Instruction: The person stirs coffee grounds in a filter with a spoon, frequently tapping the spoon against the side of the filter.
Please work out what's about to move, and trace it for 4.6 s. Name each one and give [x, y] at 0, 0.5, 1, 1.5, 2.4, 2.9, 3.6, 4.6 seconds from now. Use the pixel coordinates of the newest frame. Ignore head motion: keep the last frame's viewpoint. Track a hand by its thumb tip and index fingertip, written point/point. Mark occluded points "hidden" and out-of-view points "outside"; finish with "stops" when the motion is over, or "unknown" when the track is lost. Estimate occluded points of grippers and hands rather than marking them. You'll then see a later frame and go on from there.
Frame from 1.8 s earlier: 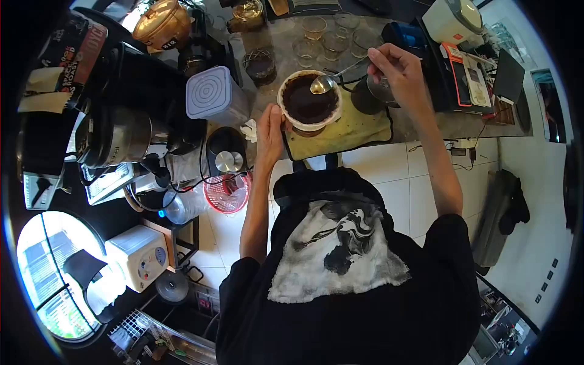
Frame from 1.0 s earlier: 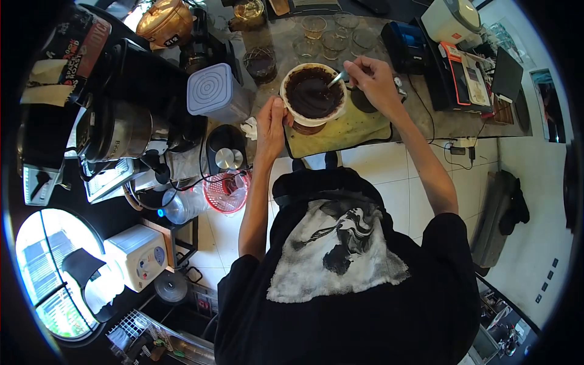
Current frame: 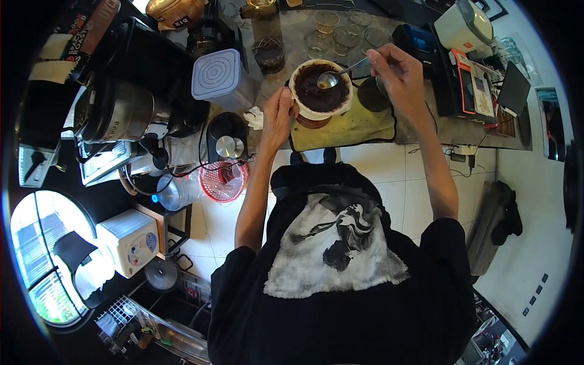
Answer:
metal spoon: [345, 71] [341, 73] [342, 78] [338, 78] [341, 80] [346, 74] [342, 78] [337, 83]
right hand: [370, 53]/[371, 64] [348, 67]/[354, 66] [350, 65]/[355, 76] [360, 60]/[361, 73] [343, 77]/[350, 76] [354, 67]/[359, 68] [361, 61]/[363, 77] [339, 82]/[346, 82]

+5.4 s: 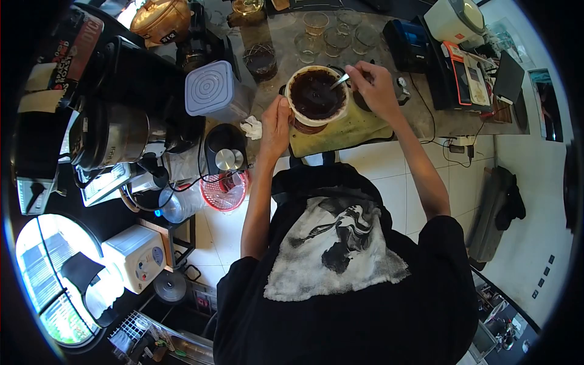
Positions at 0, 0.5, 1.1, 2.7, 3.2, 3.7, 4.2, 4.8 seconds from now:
right hand: [346, 70]/[353, 81] [368, 59]/[367, 74] [345, 73]/[354, 72] [341, 80]/[349, 81] [343, 74]/[350, 79] [365, 63]/[364, 77] [348, 76]/[351, 81] [356, 71]/[352, 70]

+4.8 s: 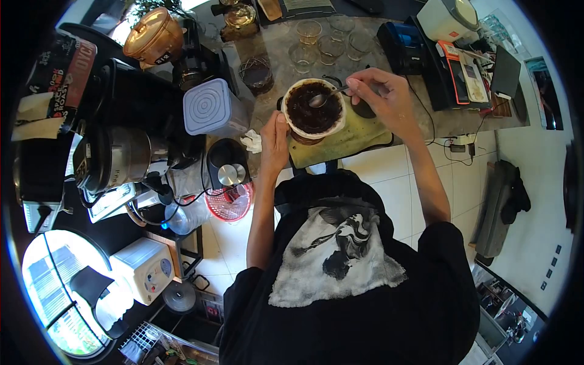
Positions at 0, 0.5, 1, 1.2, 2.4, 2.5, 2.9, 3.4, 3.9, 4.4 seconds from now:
metal spoon: [335, 93] [324, 108] [330, 97] [332, 106] [335, 93] [335, 94] [335, 96] [329, 94] [340, 102] [333, 91]
right hand: [350, 84]/[346, 83] [326, 107]/[332, 100] [337, 96]/[342, 87] [337, 103]/[343, 94] [340, 97]/[340, 87] [339, 97]/[338, 87] [344, 86]/[347, 85] [343, 75]/[347, 87] [348, 95]/[350, 93] [339, 89]/[343, 87]

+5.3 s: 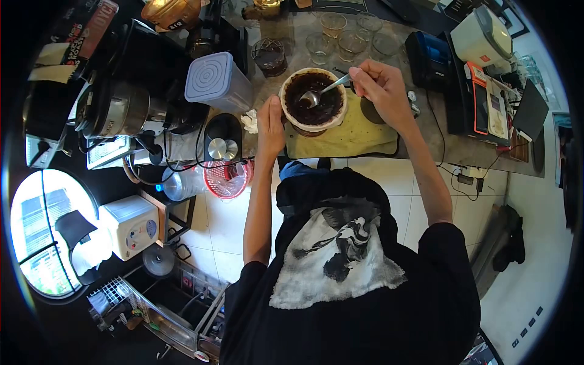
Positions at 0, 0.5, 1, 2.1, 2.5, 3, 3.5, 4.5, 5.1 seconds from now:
right hand: [351, 72]/[353, 86] [341, 87]/[350, 90] [346, 80]/[353, 82] [340, 83]/[340, 85] [334, 74]/[333, 73] [333, 91]/[342, 87] [339, 79]/[347, 73] [342, 81]/[348, 74] [328, 91]/[329, 81]

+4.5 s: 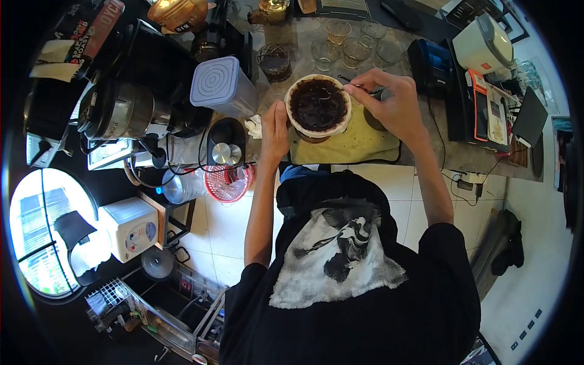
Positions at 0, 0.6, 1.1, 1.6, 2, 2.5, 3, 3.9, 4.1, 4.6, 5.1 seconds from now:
metal spoon: [343, 89] [330, 95] [345, 89] [342, 89] [341, 90] [338, 90] [343, 87] [350, 74] [350, 71] stops
right hand: [350, 90]/[355, 83] [335, 99]/[336, 89] [352, 92]/[350, 79] [348, 83]/[349, 76] [349, 78]/[356, 90] [362, 69]/[361, 82] [365, 76]/[366, 78] [393, 57]/[385, 58] [392, 54]/[384, 55] [389, 50]/[381, 51] [388, 50]/[380, 51]

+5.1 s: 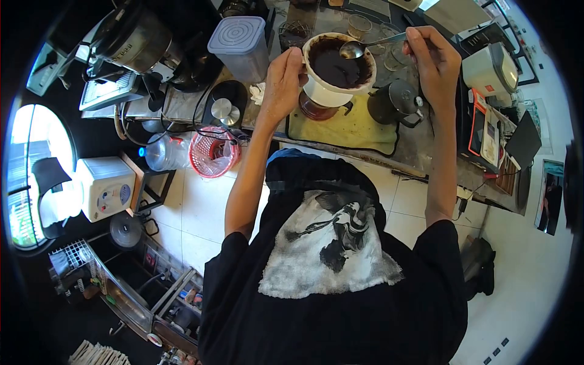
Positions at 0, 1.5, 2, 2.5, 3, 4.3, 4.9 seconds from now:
metal spoon: [375, 43] [376, 48] [377, 48] [373, 54] [367, 59] [361, 63] [359, 63]
white coffee dripper with paper filter: [338, 68] [339, 68] [336, 69] [333, 75] [330, 79] stops
left hand: [298, 48]/[308, 67] [300, 47]/[310, 65] [297, 48]/[309, 66] [295, 57]/[308, 69] [295, 64]/[306, 77] [297, 65]/[304, 79] [294, 67]/[300, 78]
right hand: [412, 34]/[404, 35] [407, 38]/[401, 42] [407, 38]/[401, 42] [397, 43]/[393, 47] [387, 48]/[385, 53] [382, 52]/[379, 60] [388, 50]/[381, 59]

